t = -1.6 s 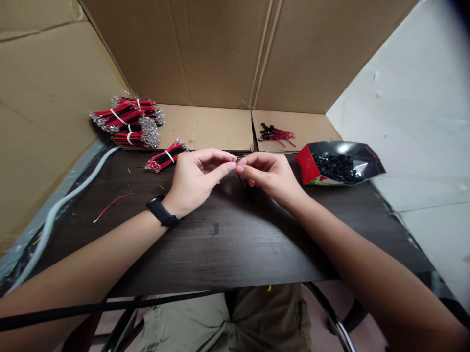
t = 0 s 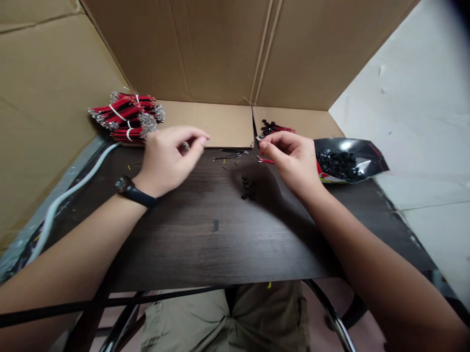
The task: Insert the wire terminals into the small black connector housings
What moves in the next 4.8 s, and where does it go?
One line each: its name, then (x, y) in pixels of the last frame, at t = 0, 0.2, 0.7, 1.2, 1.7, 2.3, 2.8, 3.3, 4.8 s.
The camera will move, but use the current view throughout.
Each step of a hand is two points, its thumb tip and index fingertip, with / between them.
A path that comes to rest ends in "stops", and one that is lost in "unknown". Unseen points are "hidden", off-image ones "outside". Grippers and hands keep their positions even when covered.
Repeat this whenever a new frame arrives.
red and black wire pair: (259, 141) (259, 144) (251, 150) (243, 157) (242, 160) stops
left hand: (208, 141)/(214, 143) (239, 180)/(249, 176) (237, 164)/(240, 160) (238, 161)/(236, 153) (237, 165)/(238, 159) (235, 162)/(240, 154) (232, 158)/(237, 155) (234, 161)/(237, 158) (236, 165)/(233, 158)
right hand: (260, 143)/(261, 150) (260, 144)/(261, 150) (250, 153)/(253, 158) (243, 161)/(247, 166) (243, 164)/(247, 167) (242, 165)/(247, 170) (240, 166)/(245, 171) (241, 164)/(245, 171) (241, 163)/(242, 164)

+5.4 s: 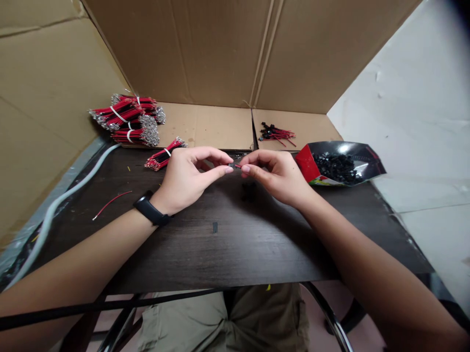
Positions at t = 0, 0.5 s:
red and black wire pair: (238, 166) (281, 133)
small black connector housing: (232, 165) (273, 130)
left hand: (234, 167)/(233, 162) (228, 159)/(229, 158)
right hand: (240, 168)/(239, 171) (284, 132)/(283, 135)

